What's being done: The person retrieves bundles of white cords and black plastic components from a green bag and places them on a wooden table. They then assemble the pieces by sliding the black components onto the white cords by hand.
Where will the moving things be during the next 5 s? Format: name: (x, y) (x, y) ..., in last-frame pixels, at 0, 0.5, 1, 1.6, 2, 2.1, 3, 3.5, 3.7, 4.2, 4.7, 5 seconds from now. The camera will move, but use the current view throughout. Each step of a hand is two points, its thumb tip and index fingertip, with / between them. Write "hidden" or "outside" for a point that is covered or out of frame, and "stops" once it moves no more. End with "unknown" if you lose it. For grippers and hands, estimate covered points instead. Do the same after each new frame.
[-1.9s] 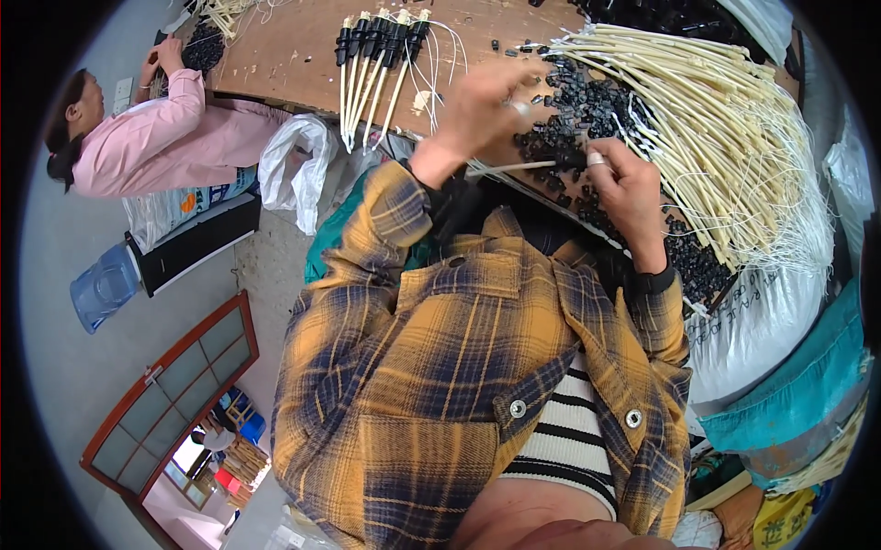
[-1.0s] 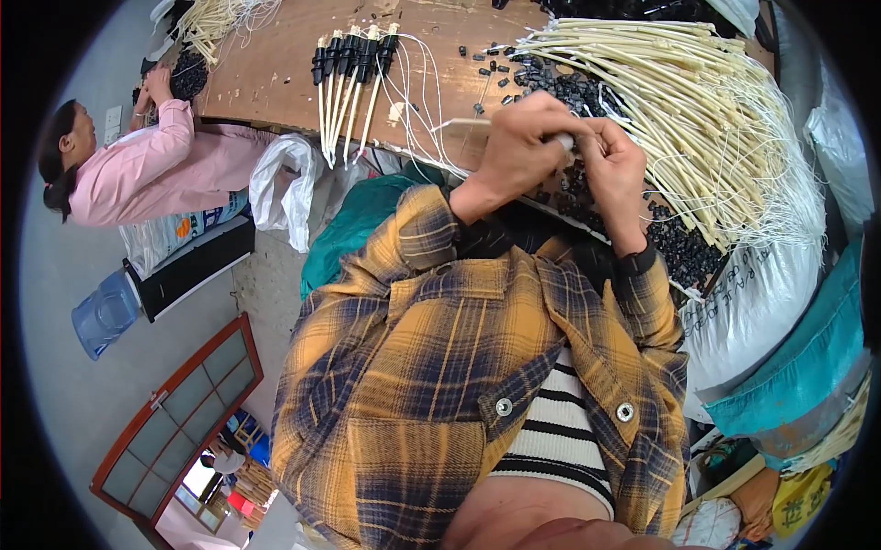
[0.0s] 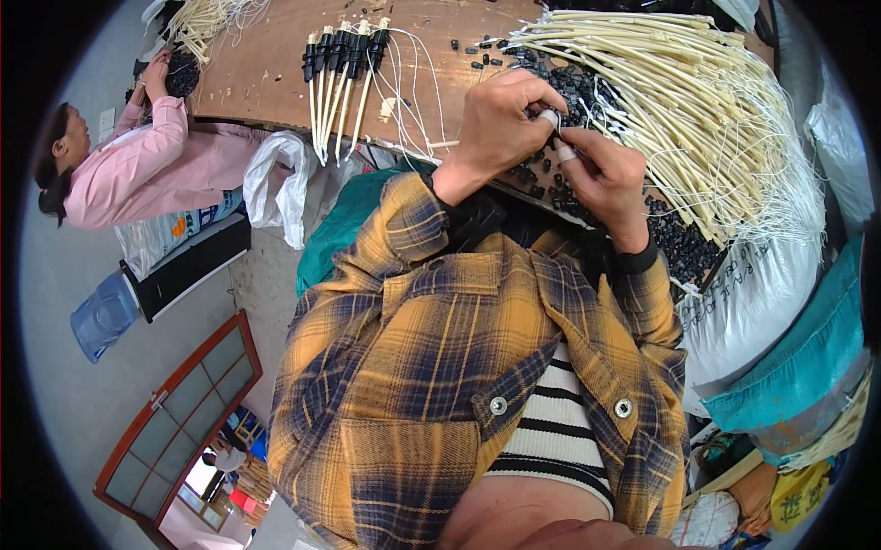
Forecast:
cream cord with black fitting: (446, 144) (475, 63) (451, 90) hidden hidden hidden hidden hidden hidden hidden hidden hidden
cream cord with white string: hidden hidden hidden hidden hidden hidden (594, 129) (546, 77) (547, 91) (438, 109) (483, 132) (505, 145)
black plastic sleeve: hidden hidden hidden hidden outside outside (493, 50) (521, 91) (523, 97) (537, 119) (542, 131) (545, 137)
left hand: (549, 110)/(560, 105) (548, 117)/(573, 100) (541, 115)/(552, 114) (403, 21)/outside outside (446, 9)/outside (560, 118)/(577, 117) (536, 111)/(546, 96) (512, 111)/(534, 87) (514, 120)/(546, 99) (528, 129)/(533, 126) (457, 44)/(450, 31)
right hand: (561, 142)/(562, 129) (580, 134)/(575, 114) (560, 138)/(565, 132) (566, 138)/(567, 119) (657, 126)/(661, 114) (660, 122)/(665, 114) (606, 135)/(613, 98) (548, 143)/(552, 129) (563, 130)/(565, 121) (555, 130)/(555, 115) (543, 137)/(539, 125) (569, 128)/(567, 125)

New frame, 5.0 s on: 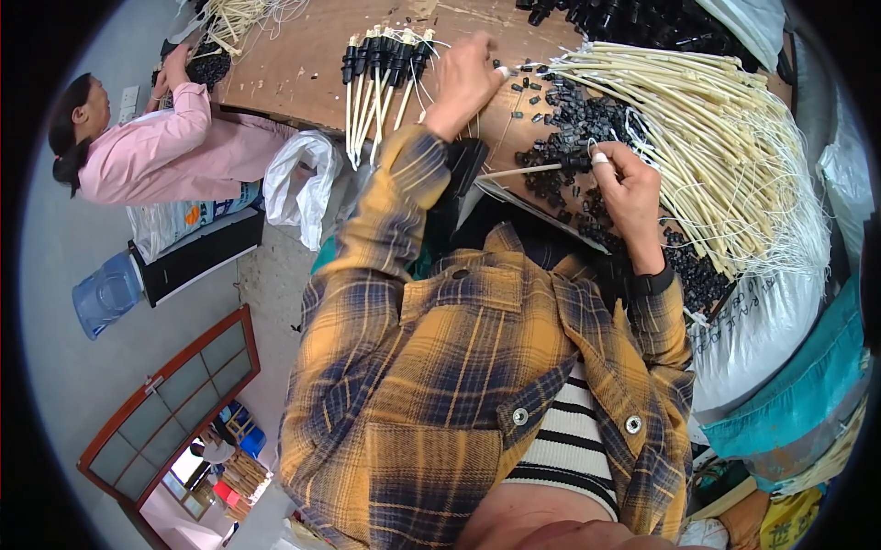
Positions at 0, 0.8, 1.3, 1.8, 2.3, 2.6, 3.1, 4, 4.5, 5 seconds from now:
cream cord with white string: (537, 168) (499, 142) (488, 137) (475, 134) (462, 150) (461, 145) (427, 48) (368, 89) (346, 106) (338, 101)
black plastic sleeve: (575, 164) hidden hidden (581, 138) (569, 144) (568, 148) (409, 65) (491, 85) (333, 65) (347, 57)
left hand: (496, 63)/(491, 49) (590, 137)/(619, 109) (585, 135)/(589, 121) (572, 145)/(588, 126) (567, 149)/(574, 123) (567, 145)/(576, 131) (434, 70)/(437, 50) (477, 84)/(499, 72) (334, 68)/(334, 54) (509, 2)/outside
right hand: (600, 157)/(597, 153) (602, 144)/(591, 144) (604, 145)/(599, 140) (607, 169)/(596, 146) (603, 165)/(594, 137) (593, 157)/(589, 143) (605, 110)/(603, 92) (551, 104)/(539, 100) (499, 187)/(488, 164) (648, 159)/(651, 153)

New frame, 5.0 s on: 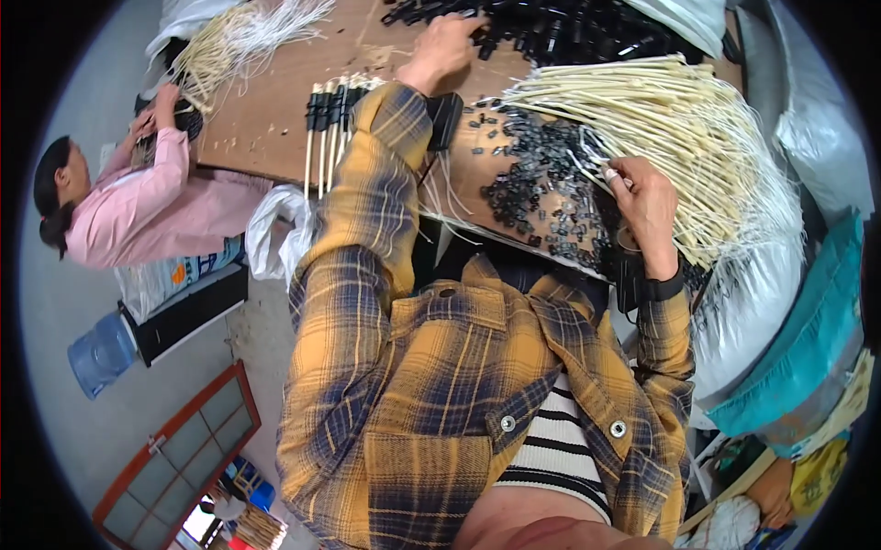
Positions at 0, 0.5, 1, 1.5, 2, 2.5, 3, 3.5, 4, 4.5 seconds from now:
cream cord with white string: hidden (575, 116) (533, 133) (574, 166) (548, 131) (426, 173) (430, 181) (505, 187) (471, 180) (466, 183)
black plastic sleeve: (479, 33) (472, 76) (474, 118) (500, 131) (527, 145) (526, 163) (535, 175) (544, 186) hidden hidden
left hand: (465, 38)/(485, 21) (470, 85)/(478, 70) (476, 127)/(499, 107) (540, 165)/(561, 160) (535, 164)/(542, 149) (506, 166)/(532, 151) (525, 177)/(543, 159) (471, 106)/(483, 83) (565, 180)/(579, 173) (550, 178)/(570, 173)
right hand: (612, 173)/(613, 166) (605, 130)/(602, 127) (583, 165)/(570, 145) (590, 179)/(590, 144) (541, 190)/(546, 174) (556, 175)/(554, 164) (546, 184)/(546, 172) (564, 179)/(561, 177) (562, 170)/(553, 166) (557, 172)/(551, 170)

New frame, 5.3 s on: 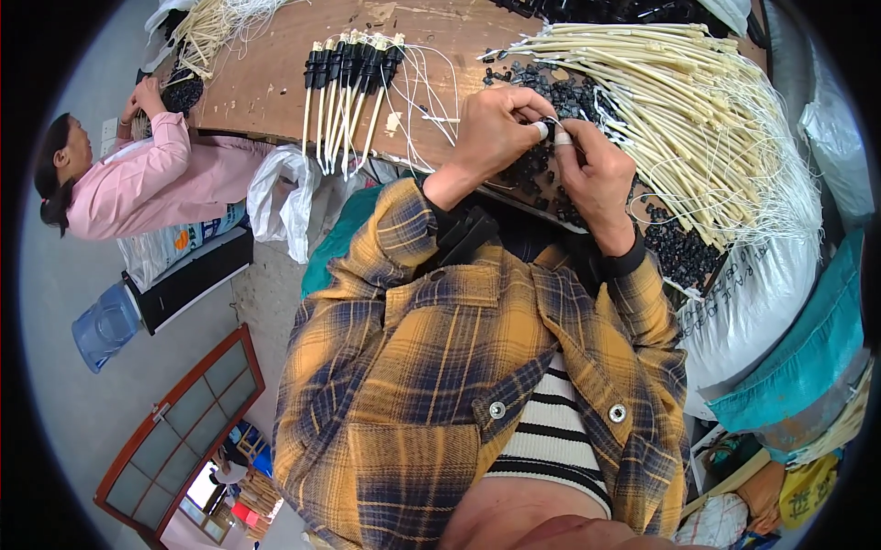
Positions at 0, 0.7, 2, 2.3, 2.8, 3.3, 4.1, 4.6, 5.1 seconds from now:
cream cord with white string: (446, 120) (429, 131) hidden hidden hidden hidden hidden hidden hidden
cream cord with white string: hidden hidden hidden hidden (561, 102) (570, 138) (553, 94) (437, 117) (427, 139)
black plastic sleeve: hidden hidden hidden (476, 7) (491, 70) (504, 83) (522, 105) (542, 127) (537, 142)
left hand: (537, 123)/(548, 113) (530, 136)/(548, 115) (487, 1)/outside (481, 15)/outside (499, 86)/(518, 65) (527, 113)/(554, 119) (524, 115)/(530, 99) (521, 134)/(551, 117) (532, 136)/(539, 134)
right hand: (560, 135)/(562, 126) (576, 150)/(558, 123) (567, 138)/(571, 126) (659, 93)/(665, 89) (610, 134)/(597, 110) (605, 150)/(589, 118) (552, 141)/(554, 127) (554, 134)/(553, 121) (545, 142)/(540, 127)

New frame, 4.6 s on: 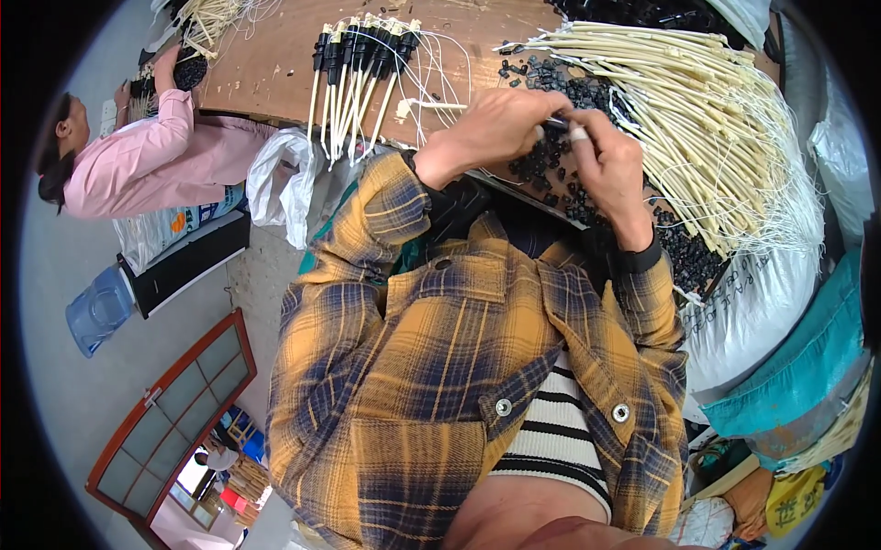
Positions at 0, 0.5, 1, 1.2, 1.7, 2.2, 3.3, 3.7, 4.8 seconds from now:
cream cord with white string: (449, 106) (438, 129) (505, 162) (515, 152) (479, 123) (485, 85) (431, 111) hidden hidden
black plastic sleeve: (555, 122) (549, 138) (543, 153) (563, 147) (563, 130) (562, 112) hidden hidden hidden
left hand: (533, 128)/(564, 114) (546, 131)/(553, 130) (490, 103)/(504, 78) (459, 96)/(469, 67) (573, 145)/(598, 141) (557, 127)/(569, 110) (523, 120)/(534, 114) (387, 32)/(381, 8) (506, 54)/(529, 35)
right hand: (567, 131)/(566, 118) (559, 139)/(554, 123) (565, 143)/(562, 140) (577, 137)/(573, 140) (571, 134)/(561, 124) (581, 124)/(583, 118) (555, 132)/(559, 123) (526, 137)/(534, 124) (675, 154)/(677, 142)

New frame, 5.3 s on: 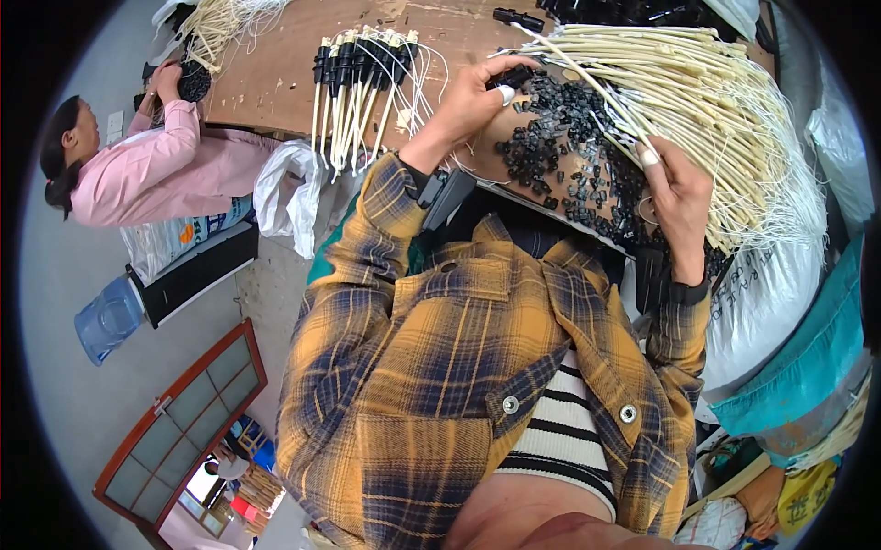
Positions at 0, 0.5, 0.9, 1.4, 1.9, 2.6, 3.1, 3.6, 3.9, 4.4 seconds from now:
cream cord with white string: (595, 85) (582, 118) (573, 134) (568, 92) (555, 117) (433, 133) (509, 160) (521, 150) (525, 144) (464, 130)
black plastic sleeve: (511, 77) (486, 71) (510, 88) (536, 108) (529, 118) (540, 137) (547, 151) (565, 145) (569, 143) hidden
left hand: (513, 94)/(539, 71) (485, 81)/(509, 61) (539, 119)/(554, 114) (539, 120)/(546, 113) (513, 127)/(537, 106) (536, 136)/(542, 129) (495, 86)/(498, 66) (460, 87)/(466, 60) (506, 105)/(515, 91) (560, 122)/(565, 101)
right hand: (643, 152)/(644, 138) (633, 167)/(631, 148) (610, 163)/(604, 144) (548, 155)/(551, 137) (567, 138)/(567, 124) (551, 145)/(548, 125) (564, 145)/(561, 135) (582, 137)/(579, 137) (583, 135)/(580, 134) (574, 132)/(567, 125)

